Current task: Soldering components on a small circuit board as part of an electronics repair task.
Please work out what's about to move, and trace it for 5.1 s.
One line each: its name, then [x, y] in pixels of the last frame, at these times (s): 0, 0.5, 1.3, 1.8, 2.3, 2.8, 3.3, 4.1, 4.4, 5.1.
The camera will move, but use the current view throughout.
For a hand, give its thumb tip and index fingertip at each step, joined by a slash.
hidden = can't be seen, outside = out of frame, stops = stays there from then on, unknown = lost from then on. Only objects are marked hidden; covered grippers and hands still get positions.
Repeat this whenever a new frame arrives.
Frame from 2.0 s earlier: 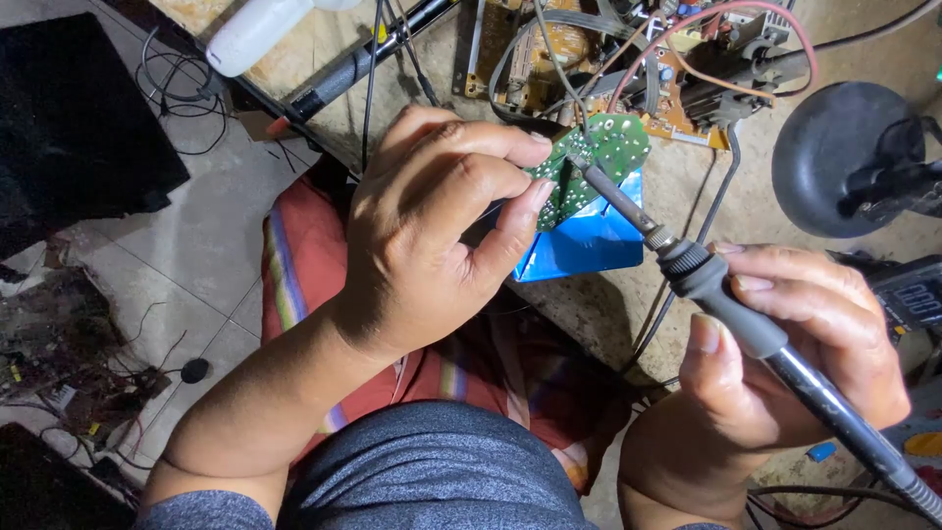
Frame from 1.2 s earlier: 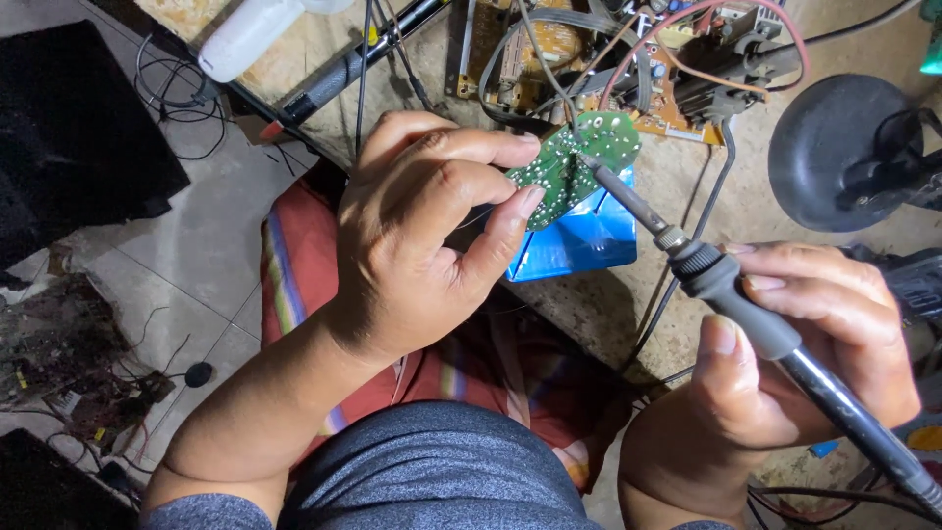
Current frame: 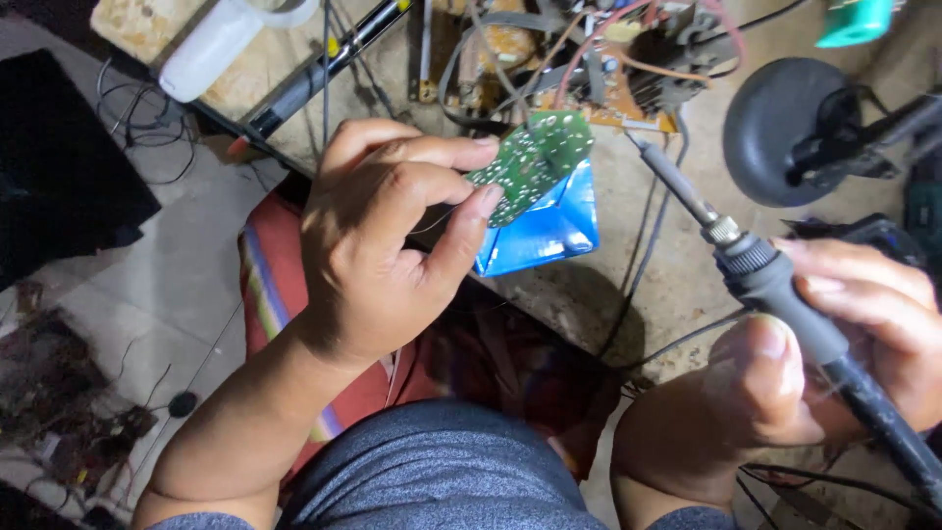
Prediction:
grey and black soldering iron: [780, 300] [776, 353] outside outside outside outside [863, 185] [726, 259] [722, 249] [711, 243]
thin silver solder wire: [436, 224] [503, 221] hidden hidden hidden [453, 252] [500, 246] [472, 196] [476, 196] [481, 197]
left hand: [490, 189]/[471, 199] [502, 223]/[472, 232] [267, 246]/[271, 223] unknown
right hand: [780, 321]/[818, 298] [762, 334]/[779, 320] outside outside outside outside/[924, 429] [901, 231]/[882, 173] [741, 288]/[761, 251] [736, 279]/[762, 244] [724, 269]/[749, 235]

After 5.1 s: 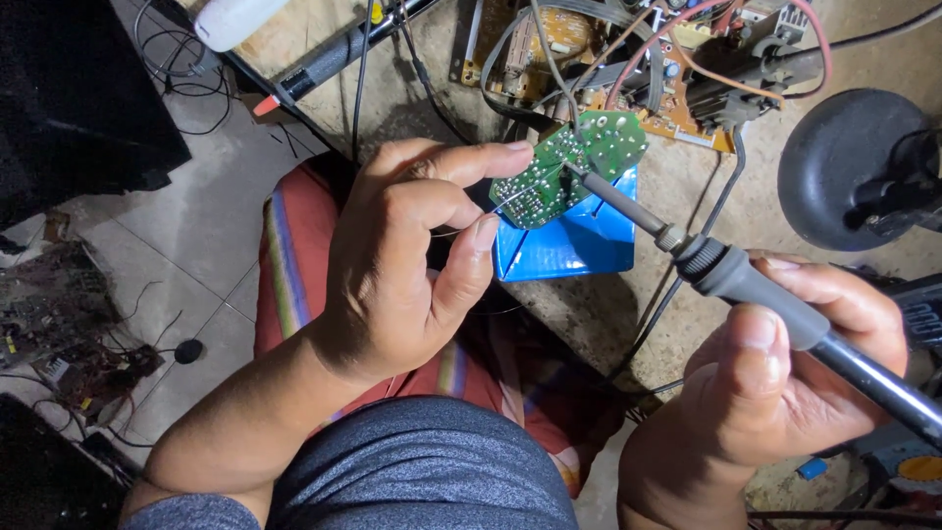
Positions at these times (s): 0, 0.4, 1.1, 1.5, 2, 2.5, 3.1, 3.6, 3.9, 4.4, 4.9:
grey and black soldering iron: [751, 289] [749, 289] [768, 310] [755, 294] [830, 302] [783, 305] [785, 302] [743, 320] [699, 324] [692, 321] [690, 319]
thin silver solder wire: [503, 205] [502, 206] [501, 206] [510, 209] [499, 198] [485, 196] [491, 188] [491, 186] [480, 188] stops
left hand: [481, 225]/[472, 226] [483, 226]/[476, 223] [479, 227]/[473, 224] [490, 225]/[481, 226] [477, 220]/[476, 220] [466, 219]/[458, 221] [471, 210]/[458, 210] [468, 204]/[457, 212] [460, 209]/[445, 214] [454, 215]/[435, 217] [459, 205]/[442, 215]
right hand: [764, 322]/[795, 286] [758, 322]/[793, 287] [781, 343]/[809, 309] [767, 331]/[796, 296] [839, 345]/[870, 293] [787, 338]/[821, 305] [777, 326]/[819, 298] [720, 328]/[774, 310] [668, 331]/[720, 308] [661, 325]/[711, 306] [661, 325]/[711, 301]

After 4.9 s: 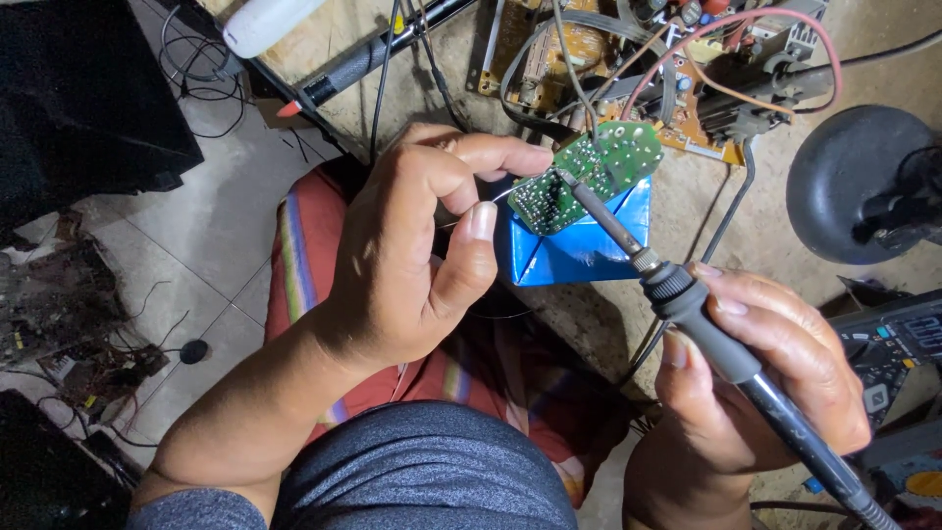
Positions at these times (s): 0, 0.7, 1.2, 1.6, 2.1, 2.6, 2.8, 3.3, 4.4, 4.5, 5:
grey and black soldering iron: [702, 327] [701, 327] [777, 324] [840, 316] [851, 316] [851, 323] [844, 323] [734, 353] [865, 283] [871, 278] [877, 273]
thin silver solder wire: [500, 196] [499, 196] [499, 200] [497, 206] [497, 207] [492, 202] [491, 203] [484, 213] [490, 214] [492, 214] [502, 202]
left hand: [484, 211]/[466, 219] [484, 211]/[466, 219] [471, 220]/[462, 222] [465, 225]/[456, 227] [466, 227]/[458, 228] [462, 222]/[449, 226] [459, 223]/[452, 225] [450, 229]/[435, 236] [457, 227]/[441, 234] [458, 225]/[440, 236] [481, 217]/[461, 222]
right hand: [673, 332]/[723, 310] [674, 332]/[718, 312] [759, 336]/[807, 321] [827, 353]/[869, 303] [857, 368]/[878, 297] [855, 373]/[848, 321] [837, 373]/[875, 327] [709, 375]/[767, 347] [873, 363]/[846, 293] [870, 352]/[841, 287] [868, 337]/[840, 283]

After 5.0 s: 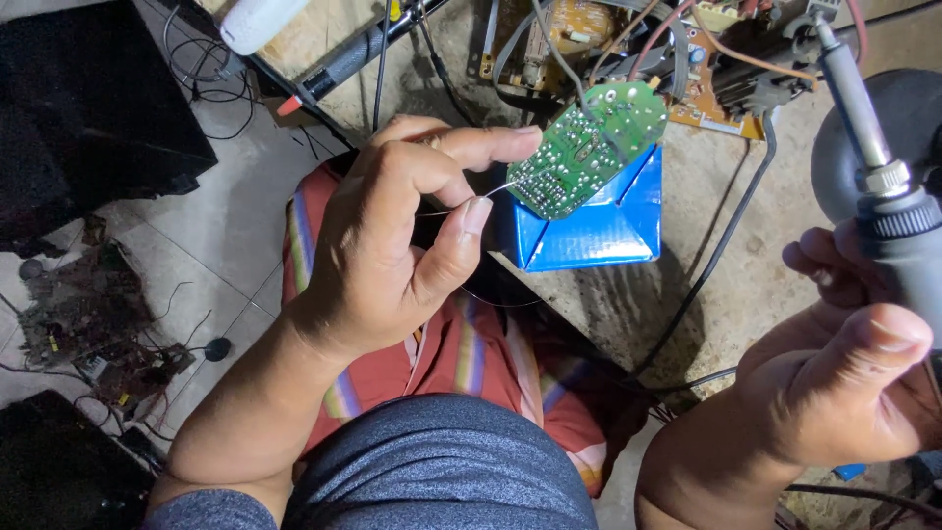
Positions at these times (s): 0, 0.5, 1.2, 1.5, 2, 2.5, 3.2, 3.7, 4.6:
grey and black soldering iron: [910, 250] outside [922, 244] [920, 244] [919, 247] [913, 250] [902, 261] [891, 278] [886, 284]
thin silver solder wire: [497, 190] [507, 185] [497, 199] [498, 195] [500, 195] [493, 203] [498, 206] stops
left hand: [476, 206]/[456, 213] [488, 199]/[474, 193] [474, 216]/[458, 224] [475, 214]/[461, 218] [480, 214]/[462, 216] [468, 222]/[455, 225] [470, 225]/[453, 230] stops
right hand: [899, 319]/[868, 262] outside/[896, 233] outside/[888, 237] [938, 315]/[886, 244] [938, 324]/[890, 251] [937, 325]/[895, 247] [917, 323]/[885, 267] [897, 333]/[846, 306] [890, 335]/[832, 286]

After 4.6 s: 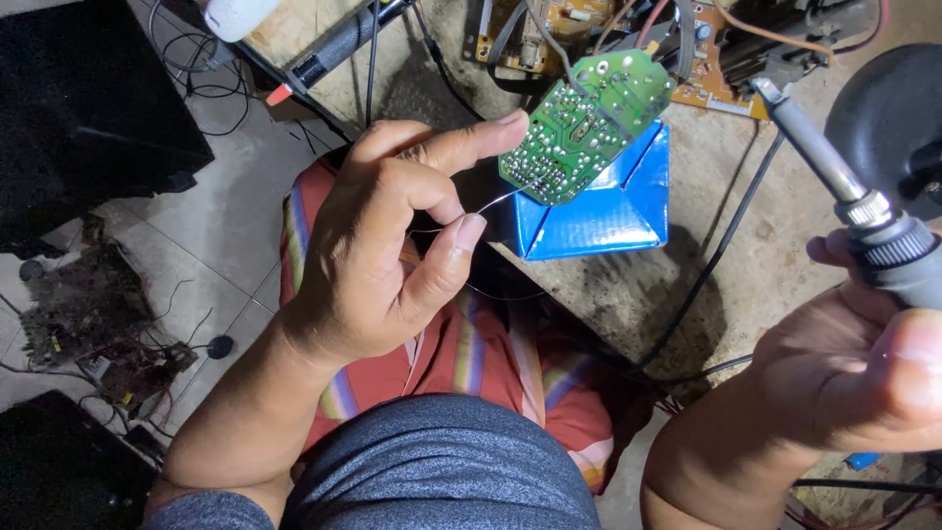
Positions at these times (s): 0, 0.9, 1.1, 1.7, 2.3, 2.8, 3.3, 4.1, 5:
grey and black soldering iron: [907, 271] [928, 231] [927, 232] [913, 267] [875, 290] [873, 289] [879, 294] [872, 303] [839, 325]
thin silver solder wire: [495, 202] [493, 204] [495, 206] [487, 198] [479, 197] [473, 197] [478, 206] [477, 201] [474, 183]
left hand: [466, 218]/[446, 228] [465, 221]/[445, 230] [466, 224]/[448, 229] [451, 222]/[436, 234] [437, 221]/[427, 235] [433, 223]/[418, 235] [438, 229]/[424, 240] [437, 223]/[416, 237] [444, 207]/[438, 221]
right hand: [911, 325]/[848, 274] outside/[904, 236] outside/[909, 236] [930, 332]/[876, 269] [889, 349]/[904, 276] [880, 350]/[900, 278] [893, 352]/[903, 276] [876, 358]/[890, 282] [856, 396]/[859, 320]

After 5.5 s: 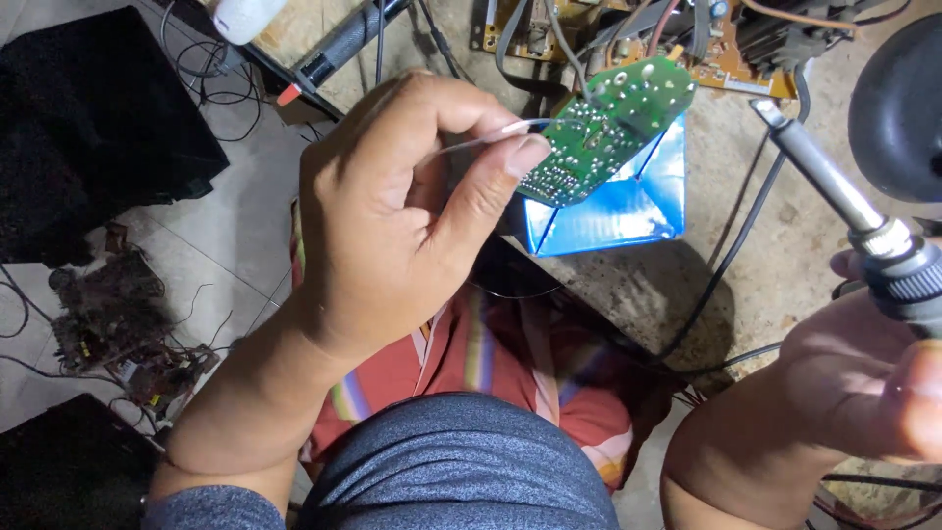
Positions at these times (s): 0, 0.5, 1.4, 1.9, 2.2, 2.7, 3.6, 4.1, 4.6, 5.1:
grey and black soldering iron: [918, 291] [744, 355] [727, 347] [727, 349] [730, 354] [768, 363] [727, 328] [703, 320] stops
small green circuit board: [605, 132] [586, 110] [587, 118] [591, 123] [596, 125] [610, 130] [591, 111] stops
thin silver solder wire: [508, 131] [483, 81] [496, 88] [505, 99] [531, 105] [483, 198] [487, 178] stops
left hand: [526, 141]/[504, 140] [521, 120]/[519, 124] [528, 130]/[528, 140] [532, 138]/[534, 147] [530, 147]/[521, 132] [442, 205]/[445, 188] [452, 197]/[452, 192] [455, 196]/[462, 195] [457, 197]/[464, 196] [456, 204]/[467, 194]
right hand: [937, 355]/[872, 290] [756, 388]/[775, 347] [723, 375]/[755, 351] [723, 377]/[756, 351] [728, 383]/[759, 358] [785, 404]/[810, 368] [708, 344]/[759, 325] [681, 330]/[727, 307] [681, 326]/[727, 303] [680, 325]/[730, 300]

